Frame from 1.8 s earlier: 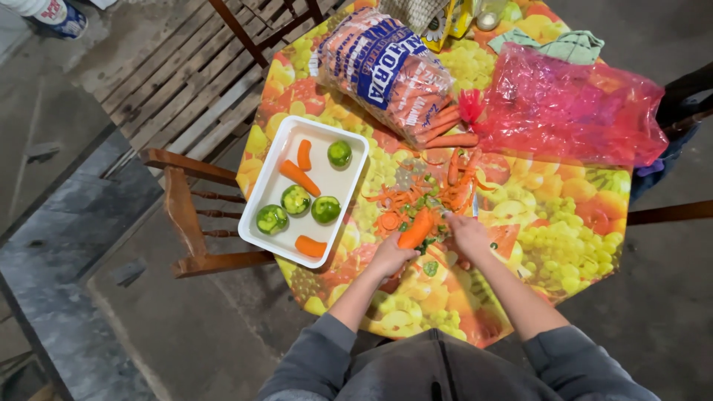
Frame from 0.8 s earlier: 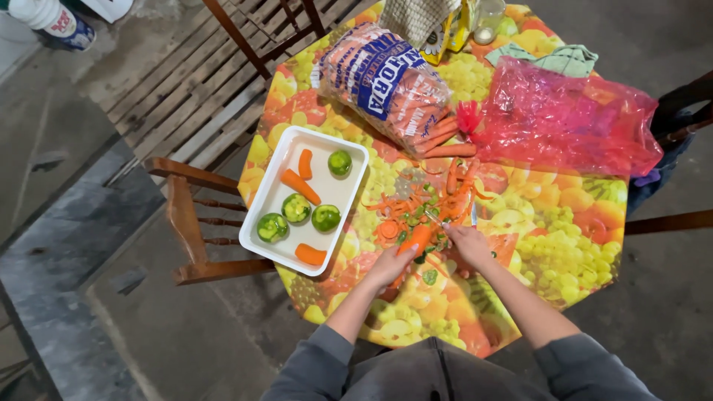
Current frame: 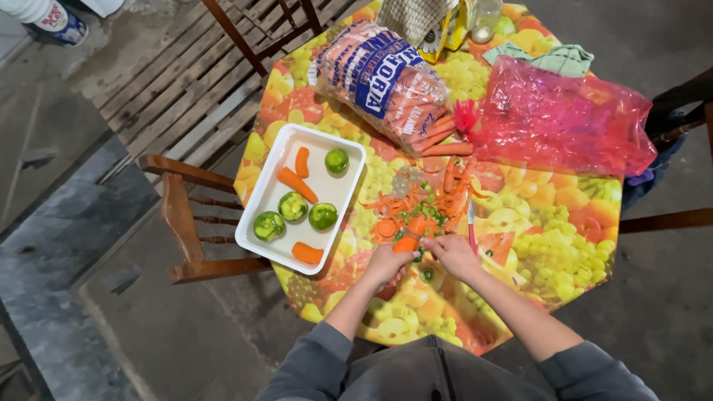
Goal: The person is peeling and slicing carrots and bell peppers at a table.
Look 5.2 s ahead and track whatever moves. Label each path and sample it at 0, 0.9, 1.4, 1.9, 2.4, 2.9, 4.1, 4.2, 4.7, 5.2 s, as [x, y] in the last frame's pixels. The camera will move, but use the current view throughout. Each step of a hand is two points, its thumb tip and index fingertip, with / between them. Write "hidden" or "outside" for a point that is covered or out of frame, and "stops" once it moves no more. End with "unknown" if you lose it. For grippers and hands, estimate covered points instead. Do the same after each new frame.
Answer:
thick peeled carrot: [405, 245] [409, 241] [412, 241] [416, 257] [408, 264] [406, 252] [411, 256] [412, 262] [414, 269] [407, 267]
red vegetable peeler: [422, 238] [444, 227] [450, 214] [440, 219] [418, 239] [441, 224] [442, 248] [435, 246] [434, 251] [431, 246]
left hand: [417, 255]/[408, 261] [415, 260]/[405, 253] [413, 260]/[398, 254] [426, 262]/[418, 250] [427, 267]/[419, 246] [418, 254]/[408, 248] [424, 255]/[418, 250] [426, 257]/[421, 253] [429, 266]/[425, 263] [425, 267]/[420, 262]
right hand: [427, 241]/[436, 256] [446, 228]/[450, 239] [452, 222]/[457, 228] [435, 217]/[423, 217] [424, 240]/[431, 249] [445, 224]/[450, 237] [461, 241]/[460, 237] [443, 253]/[445, 245] [437, 264]/[445, 258] [430, 258]/[439, 249]

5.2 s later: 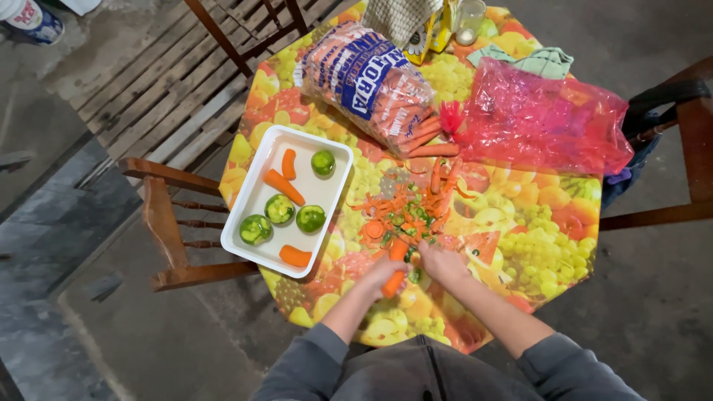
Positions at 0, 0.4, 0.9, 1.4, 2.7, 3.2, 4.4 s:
thick peeled carrot: [396, 267] [395, 265] [393, 253] [386, 258] [393, 259] [391, 257] [397, 251]
red vegetable peeler: [419, 246] [420, 244] [426, 252] [427, 256] [414, 236] [420, 244] [426, 223]
red-handled knife: hidden hidden [440, 225] [463, 216] stops
left hand: [413, 266]/[408, 262] [411, 267]/[408, 260] [408, 254]/[400, 243] [400, 261]/[391, 242] [406, 260]/[402, 258] [402, 259]/[398, 245] [398, 265]/[391, 251]
right hand: [418, 258]/[427, 249] [417, 257]/[425, 248] [445, 250]/[447, 238] [437, 266]/[442, 252] [417, 238]/[420, 247] [429, 239]/[431, 243] [428, 234]/[422, 235]

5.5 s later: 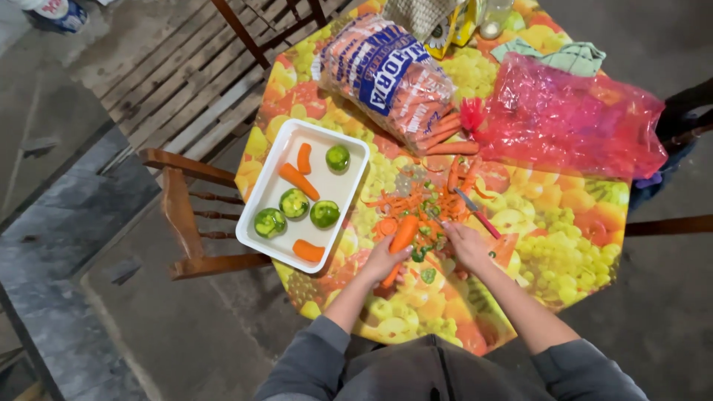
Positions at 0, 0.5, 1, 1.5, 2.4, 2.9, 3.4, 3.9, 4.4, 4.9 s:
thick peeled carrot: [400, 246] [406, 251] [386, 226] [321, 198] [347, 183] stops
long tapered carrot: [468, 183] [468, 183] [468, 183] [468, 183] [471, 190] [444, 201] [411, 214] [391, 234] [403, 241] [399, 233]
red vegetable peeler: [440, 224] [435, 227] [446, 227] [453, 234] [458, 253] [458, 253] [458, 253] [458, 253] hidden hidden
red-handled knife: [477, 213] [477, 213] [477, 213] [477, 213] hidden hidden [463, 235] [460, 243] [421, 230] [420, 227]
left hand: [411, 249]/[405, 240] [413, 252]/[413, 249] [395, 234]/[378, 219] [327, 204]/[314, 197] [420, 206]/[414, 200] [430, 209]/[429, 214] [416, 229]/[407, 217] [407, 249]/[395, 237] [409, 254]/[405, 242] [409, 247]/[403, 233]
right hand: [446, 227]/[449, 238] [439, 231]/[437, 231] [452, 231]/[456, 232] [463, 239]/[467, 232] [463, 202]/[474, 212] [444, 222]/[441, 230] [456, 259]/[470, 242] [463, 248]/[463, 242] [420, 249]/[427, 241] [420, 237]/[420, 240]

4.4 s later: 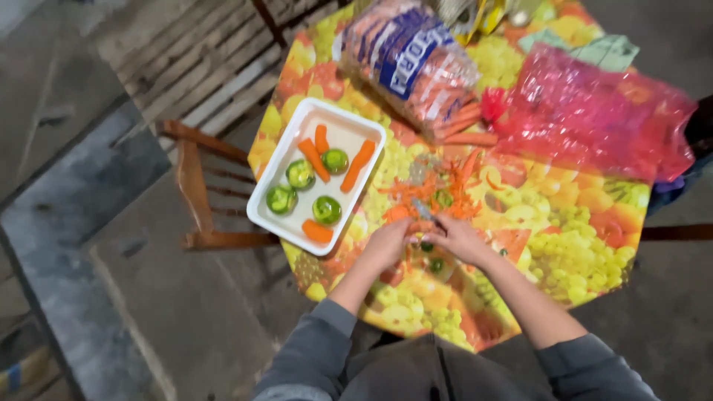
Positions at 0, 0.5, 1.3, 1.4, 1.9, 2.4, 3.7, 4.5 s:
long tapered carrot: [410, 226] [406, 218] [400, 215] [401, 216] [401, 218] [399, 221] [401, 236] [415, 234]
red vegetable peeler: hidden hidden hidden hidden hidden hidden [454, 245] [432, 243]
red-handled knife: [429, 217] [428, 214] [431, 242] [431, 243] [433, 243] [432, 246] [489, 212] [489, 212]
left hand: [415, 239]/[411, 227] [415, 233]/[410, 219] [390, 207]/[399, 208] [390, 208]/[399, 208] [392, 214]/[399, 209] [394, 219]/[392, 214] [403, 228]/[409, 231] [428, 254]/[423, 235]
right hand: [426, 235]/[433, 228] [427, 224]/[427, 226] [437, 216]/[433, 231] [438, 214]/[434, 232] [438, 212]/[432, 231] [437, 215]/[438, 239] [451, 255]/[472, 237] [430, 243]/[436, 248]

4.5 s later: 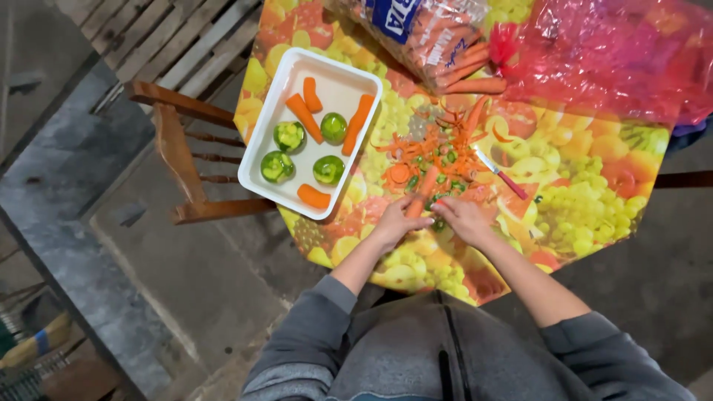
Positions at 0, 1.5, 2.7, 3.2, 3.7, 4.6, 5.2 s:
long tapered carrot: [418, 200] [416, 193] [415, 192] [413, 191] [411, 200] [412, 197] [414, 186]
red vegetable peeler: [436, 207] [433, 211] [439, 178] [427, 208] [435, 183] [436, 180] [424, 207]
left hand: [432, 222]/[426, 201] [428, 209]/[422, 201] [417, 209]/[417, 204] [423, 207]/[418, 200] [419, 212]/[414, 217] [416, 207]/[412, 212] [420, 201]/[414, 200]
right hand: [434, 209]/[440, 214] [436, 205]/[437, 219] [442, 179]/[446, 195] [429, 204]/[429, 219] [437, 182]/[441, 193] [437, 179]/[443, 196] [428, 204]/[430, 218]

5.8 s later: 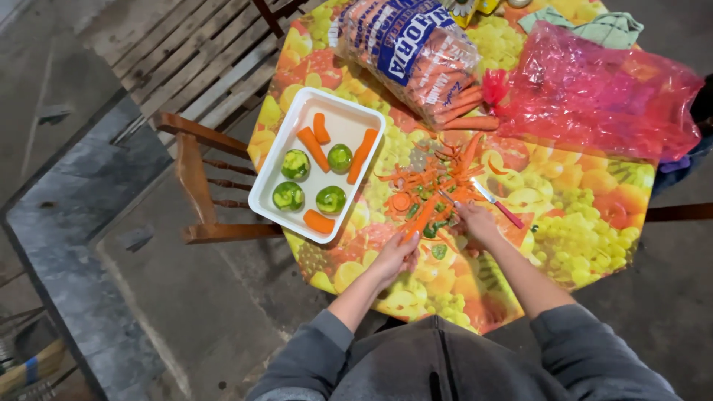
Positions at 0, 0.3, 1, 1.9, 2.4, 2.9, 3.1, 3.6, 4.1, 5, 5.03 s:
long tapered carrot: [418, 222] [416, 218] [415, 224] [420, 231] [414, 218] [413, 227] [416, 235] stops
red vegetable peeler: [451, 200] [433, 228] [450, 204] [452, 199] [441, 232] [427, 227] [446, 213] [444, 214] [452, 211] [438, 217] [441, 215]
left hand: [416, 235]/[415, 240] [417, 230]/[418, 241] [412, 229]/[417, 231] [404, 228]/[410, 253] [422, 225]/[415, 218] [420, 241]/[418, 235] [421, 248]/[421, 241] [417, 237]/[416, 242] stops
right hand: [457, 204]/[456, 219] [439, 222]/[441, 241] [455, 205]/[456, 224] [459, 201]/[458, 217] [436, 226]/[431, 232] [432, 232]/[438, 237] [448, 215]/[451, 226] [448, 216]/[448, 223] [452, 213]/[452, 226] [439, 218]/[446, 230] [443, 216]/[448, 228]

